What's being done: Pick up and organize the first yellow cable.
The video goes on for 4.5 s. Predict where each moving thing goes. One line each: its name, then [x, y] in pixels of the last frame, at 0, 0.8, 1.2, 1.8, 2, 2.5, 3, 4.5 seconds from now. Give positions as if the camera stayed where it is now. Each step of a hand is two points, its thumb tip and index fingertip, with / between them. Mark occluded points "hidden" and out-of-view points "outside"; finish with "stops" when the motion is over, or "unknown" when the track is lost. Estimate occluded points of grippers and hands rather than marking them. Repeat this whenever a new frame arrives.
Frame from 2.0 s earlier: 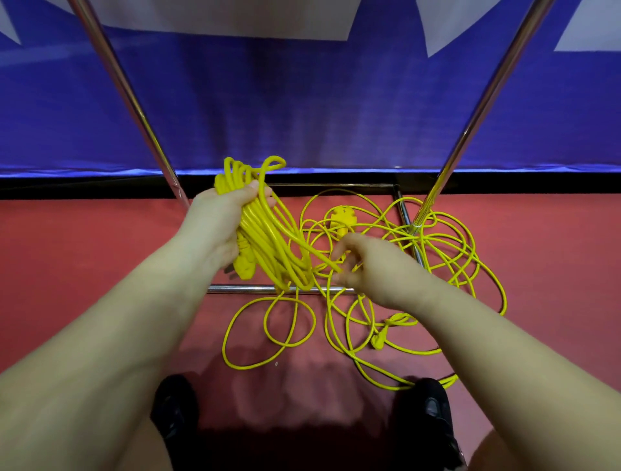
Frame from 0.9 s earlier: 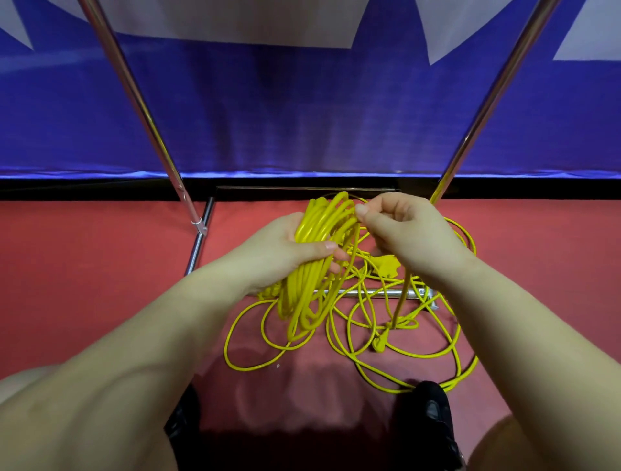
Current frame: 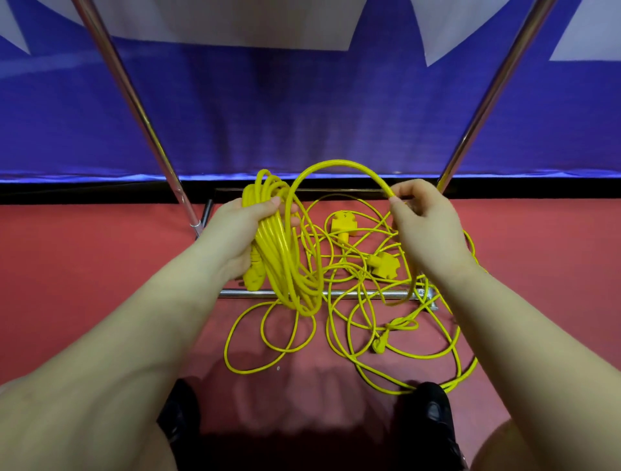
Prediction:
yellow extension cable: [281, 245] [294, 239] [318, 268] [286, 222] [266, 211] [302, 248] [280, 233] [307, 259]
left hand: [282, 199]/[293, 199] [311, 212]/[310, 211] [348, 240]/[344, 242] [278, 165]/[282, 177] [274, 167]/[276, 171] [326, 226]/[329, 215] [282, 184]/[289, 185] [326, 221]/[335, 218]
right hand: [391, 196]/[385, 197] [344, 228]/[342, 236] [350, 211]/[366, 204] [350, 262]/[363, 268] [334, 216]/[343, 223] [377, 170]/[363, 179] [318, 253]/[328, 243] [362, 193]/[364, 202]

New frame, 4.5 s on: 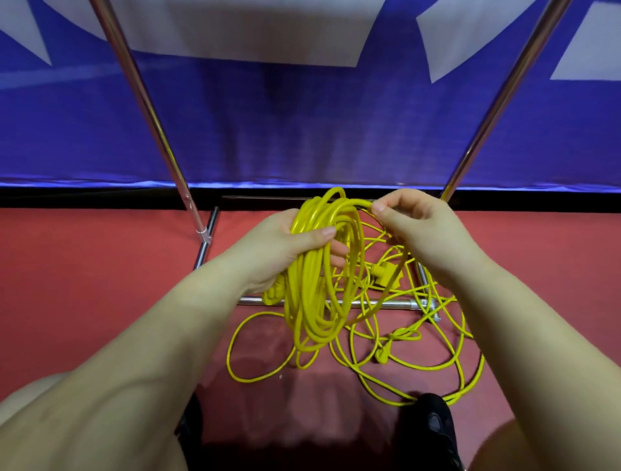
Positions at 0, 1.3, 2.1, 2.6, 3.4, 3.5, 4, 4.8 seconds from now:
yellow extension cable: [316, 267] [312, 268] [305, 254] [305, 243] [253, 215] [262, 222] [264, 224] [244, 238]
left hand: [336, 230]/[344, 227] [343, 236]/[332, 239] [334, 246]/[330, 224] [326, 216]/[326, 204] [253, 171]/[252, 168] [262, 176]/[261, 174] [261, 175]/[262, 175] [270, 200]/[266, 199]
right hand: [371, 204]/[373, 213] [328, 254]/[351, 260] [372, 203]/[369, 212] [330, 235]/[340, 241] [313, 282]/[321, 273] [308, 282]/[317, 264] [314, 262]/[318, 255] [357, 248]/[365, 258]

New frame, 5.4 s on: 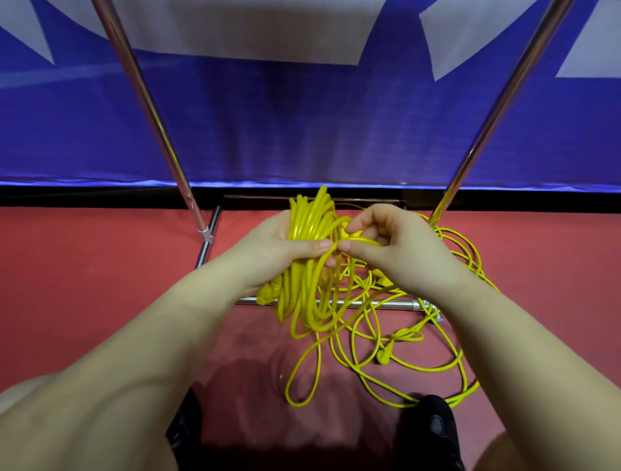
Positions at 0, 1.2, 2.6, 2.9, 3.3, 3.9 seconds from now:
yellow extension cable: [310, 264] [289, 257] [312, 258] [316, 266] [297, 249] [250, 252]
left hand: [334, 247]/[338, 236] [312, 225]/[314, 222] [339, 245]/[337, 233] [344, 255]/[344, 235] [314, 219]/[312, 215] [271, 209]/[269, 210]
right hand: [336, 240]/[348, 233] [361, 248]/[364, 245] [367, 224]/[361, 228] [374, 204]/[368, 214] [324, 263]/[333, 263] [372, 236]/[379, 227]

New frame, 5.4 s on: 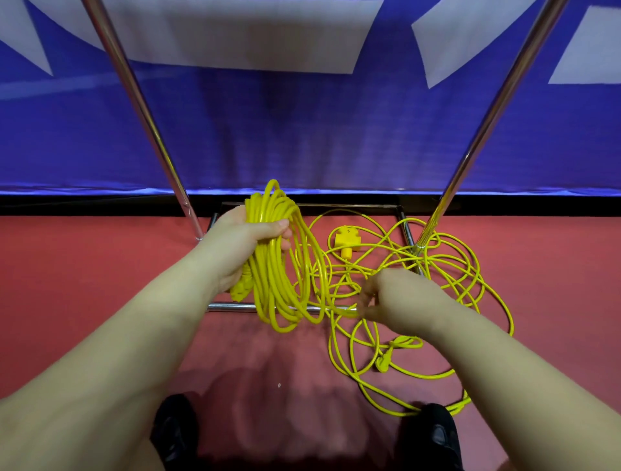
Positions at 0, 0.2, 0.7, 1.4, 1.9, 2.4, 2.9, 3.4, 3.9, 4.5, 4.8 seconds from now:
yellow extension cable: [276, 257] [267, 255] [314, 287] [304, 273] [292, 259] [284, 265] [311, 290] [286, 265] [302, 291] [288, 260] [256, 230]
left hand: [289, 222]/[289, 223] [285, 222]/[283, 216] [335, 263]/[343, 247] [325, 248]/[334, 240] [306, 235]/[307, 221] [294, 224]/[301, 223] [337, 272]/[347, 253] [307, 247]/[306, 234] [331, 278]/[332, 256] [305, 240]/[297, 227] [277, 208]/[274, 196]
right hand: [357, 302]/[355, 304] [341, 312]/[326, 306] [332, 249]/[347, 241] [331, 246]/[355, 236] [347, 271]/[353, 276] [358, 223]/[362, 229] [329, 251]/[355, 239] [353, 275]/[364, 281] [343, 246]/[355, 244] [360, 331]/[374, 335] [363, 285]/[370, 293]

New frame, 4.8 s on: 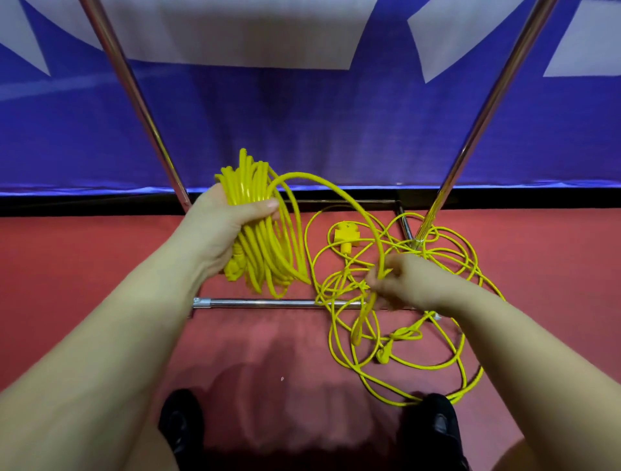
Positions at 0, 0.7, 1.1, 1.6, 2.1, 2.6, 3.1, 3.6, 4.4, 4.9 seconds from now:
yellow extension cable: [258, 225] [311, 262] [298, 263] [289, 267] [287, 256] [322, 280] [295, 267] [305, 287] [291, 264] [302, 295]
left hand: [278, 204]/[275, 192] [336, 247]/[338, 226] [302, 224]/[313, 223] [298, 228]/[306, 225] [309, 231]/[311, 229] [342, 254]/[347, 252] [299, 217]/[320, 227] [330, 254]/[338, 253] [312, 243]/[313, 244] unknown
right hand: [363, 278]/[370, 286] [375, 196]/[362, 204] [338, 259]/[350, 270] [403, 195]/[412, 213] [381, 272]/[393, 272] [352, 237]/[377, 258] [422, 174]/[415, 189] [339, 256]/[355, 274] [369, 272]/[373, 271] [367, 221]/[375, 226]

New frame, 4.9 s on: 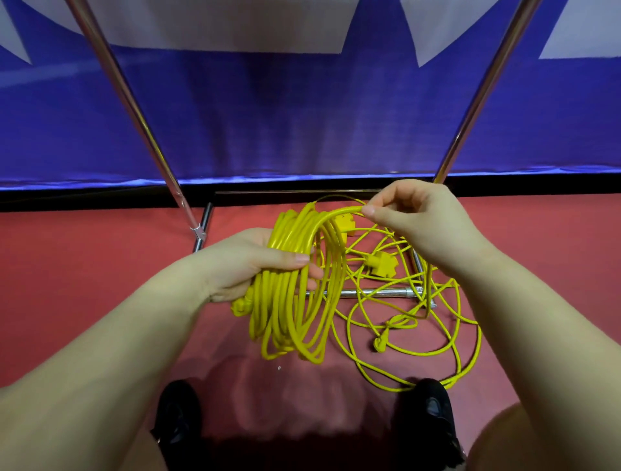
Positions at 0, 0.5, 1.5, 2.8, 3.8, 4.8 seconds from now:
yellow extension cable: [293, 284] [298, 280] [297, 254] [279, 251] [300, 276] [287, 265]
right hand: [358, 207]/[366, 213] [341, 238]/[363, 250] [364, 198]/[354, 204] [324, 233]/[332, 237] [315, 245]/[338, 228] [336, 234]/[331, 237]

